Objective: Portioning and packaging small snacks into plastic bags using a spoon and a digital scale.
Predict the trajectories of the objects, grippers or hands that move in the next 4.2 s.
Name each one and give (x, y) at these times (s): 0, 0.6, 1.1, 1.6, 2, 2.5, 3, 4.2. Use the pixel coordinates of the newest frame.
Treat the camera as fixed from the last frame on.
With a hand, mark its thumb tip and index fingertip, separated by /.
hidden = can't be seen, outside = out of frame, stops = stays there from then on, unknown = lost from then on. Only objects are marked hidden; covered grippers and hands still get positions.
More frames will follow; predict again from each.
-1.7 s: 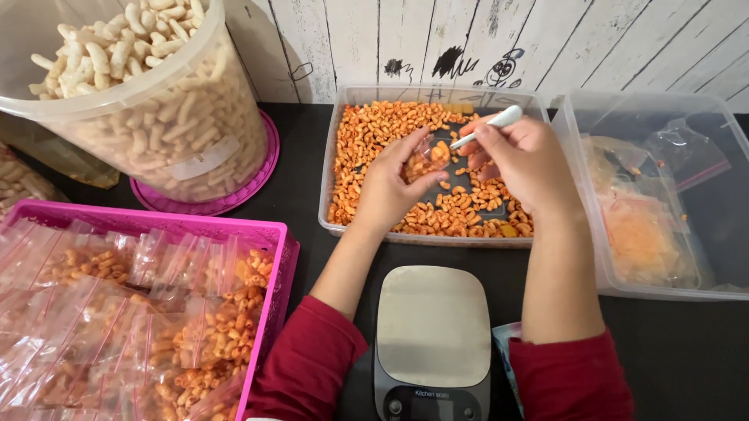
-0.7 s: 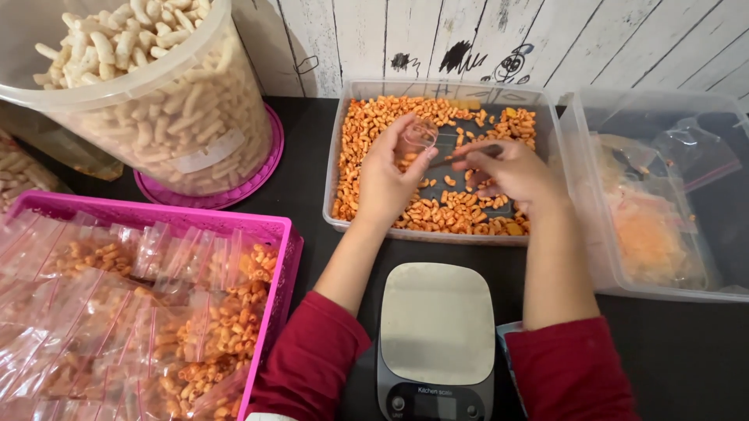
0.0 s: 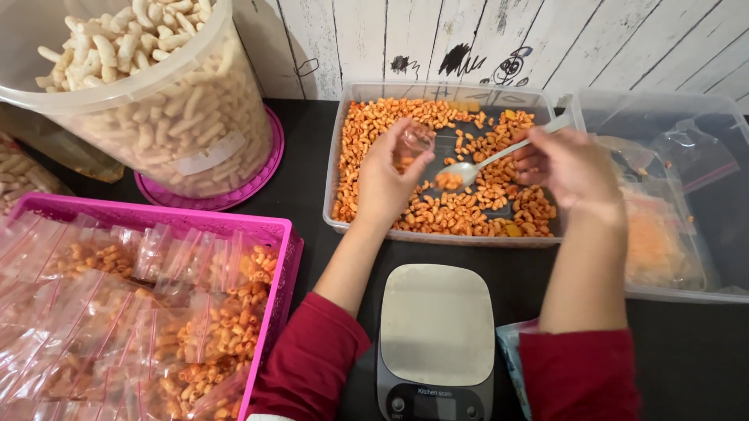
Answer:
metal spoon: (497, 156) (500, 121) (485, 141) (460, 203) (463, 219) stops
small clear zip bag: (412, 149) (418, 156) (403, 172) (423, 176) (447, 241) (445, 344) (446, 336) (270, 352)
left hand: (430, 158)/(414, 122) (439, 166)/(429, 129) (397, 135)/(411, 118) (435, 156)/(429, 141) (456, 221)/(458, 206) (434, 324)/(429, 313) (399, 288)/(385, 269) (245, 366)/(240, 368)
right hand: (531, 134)/(519, 142) (537, 111)/(521, 115) (501, 138)/(492, 134) (459, 235)/(456, 206) (473, 269)/(475, 209) (464, 311)/(461, 304) (498, 300)/(503, 280) (284, 326)/(276, 314)

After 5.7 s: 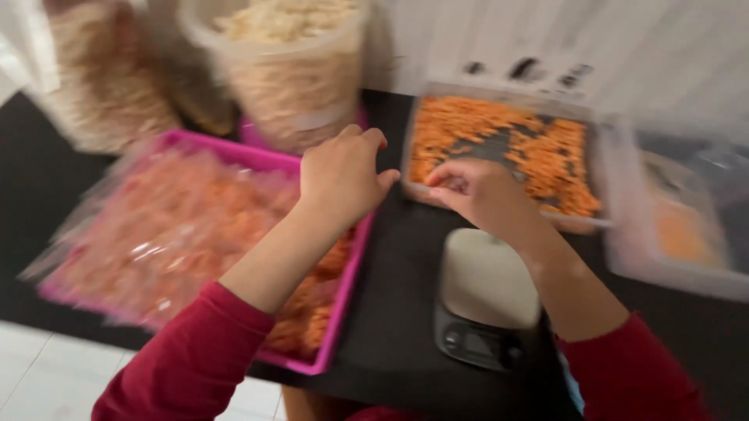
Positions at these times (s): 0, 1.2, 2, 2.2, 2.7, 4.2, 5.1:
metal spoon: (522, 195) (522, 195) (522, 195) (522, 195) (522, 195) (563, 138) (531, 157)
small clear zip bag: hidden (714, 220) (653, 161) (574, 129) (511, 145) (474, 127) (475, 131)
left hand: (389, 174)/(378, 149) (701, 224)/(697, 218) (644, 158)/(634, 151) (572, 138)/(551, 140) (512, 146)/(509, 131) (500, 127)/(483, 107) (494, 131)/(480, 114)
right hand: (432, 198)/(427, 186) (737, 236)/(726, 208) (665, 176)/(678, 156) (608, 141)/(603, 133) (512, 142)/(510, 133) (565, 128)/(564, 131) (549, 137)/(544, 148)

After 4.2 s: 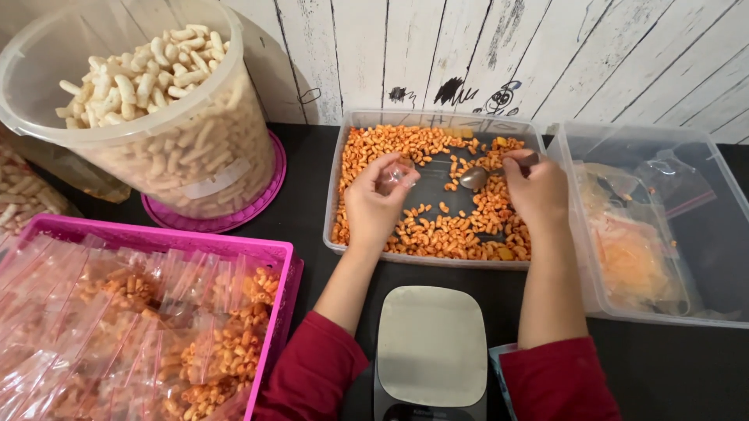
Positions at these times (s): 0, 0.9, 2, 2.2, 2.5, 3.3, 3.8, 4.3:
metal spoon: (501, 170) (469, 193) (483, 156) (498, 163) (446, 207) (506, 157) (479, 161) (466, 168)
small clear zip bag: (393, 179) (397, 181) (406, 183) (401, 180) (400, 182) (410, 185) (413, 190) (416, 197)
left hand: (422, 177)/(400, 155) (418, 180)/(401, 161) (430, 192)/(413, 159) (424, 183)/(405, 154) (424, 183)/(405, 153) (427, 193)/(410, 160) (434, 204)/(418, 159) (431, 203)/(422, 159)
right hand: (500, 160)/(501, 162) (483, 173)/(481, 183) (506, 144)/(498, 148) (524, 156)/(515, 157) (452, 198)/(449, 201) (537, 139)/(524, 146) (497, 145)/(485, 154) (479, 150)/(469, 160)

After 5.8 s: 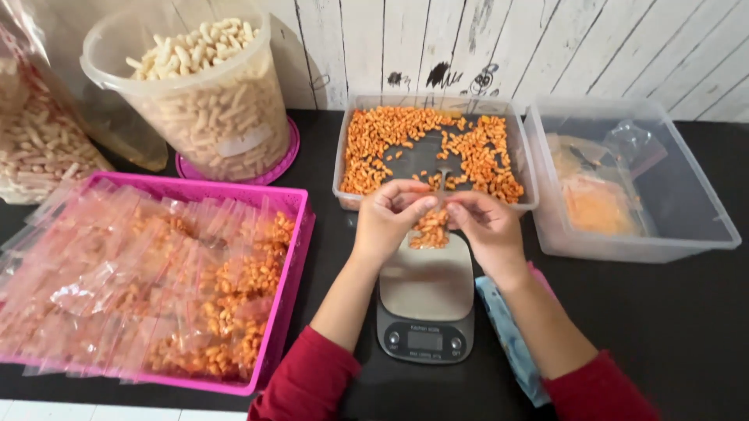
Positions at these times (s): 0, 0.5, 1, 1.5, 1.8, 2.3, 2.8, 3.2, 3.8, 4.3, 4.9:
small clear zip bag: (431, 225) (428, 273) (426, 271) (426, 271) (426, 271) (368, 288) (171, 206) (163, 235) (169, 230) (173, 227) (173, 227)
left hand: (439, 202)/(429, 183) (409, 259)/(399, 229) (398, 244)/(388, 226) (411, 247)/(406, 242) (406, 246)/(405, 242) (364, 271)/(367, 267) (149, 219)/(131, 197) (137, 224)/(138, 220) (168, 189)/(167, 183) (486, 187)/(470, 179) (559, 198)/(556, 201)
right hand: (449, 207)/(448, 197) (447, 255)/(452, 230) (463, 247)/(461, 232) (462, 248)/(458, 234) (453, 252)/(451, 234) (394, 254)/(389, 248) (195, 184)/(187, 179) (168, 221)/(154, 210) (235, 214)/(222, 208) (545, 190)/(537, 180) (626, 193)/(618, 187)

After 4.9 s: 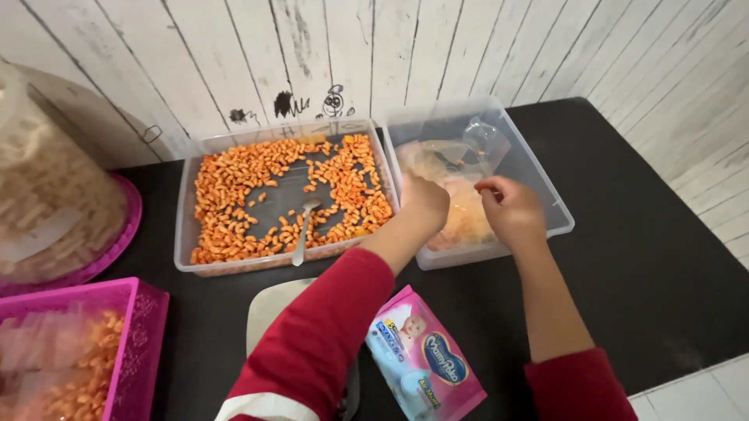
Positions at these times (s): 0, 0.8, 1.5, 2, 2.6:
small clear zip bag: hidden (469, 192) (301, 157) (250, 175) (260, 190)
left hand: (431, 205)/(431, 207) (466, 191)/(462, 183) (298, 175)/(289, 172) (252, 181)/(254, 173) (280, 213)/(254, 162)
right hand: (483, 192)/(476, 186) (474, 200)/(476, 197) (326, 151)/(321, 133) (257, 171)/(251, 141) (265, 186)/(258, 181)

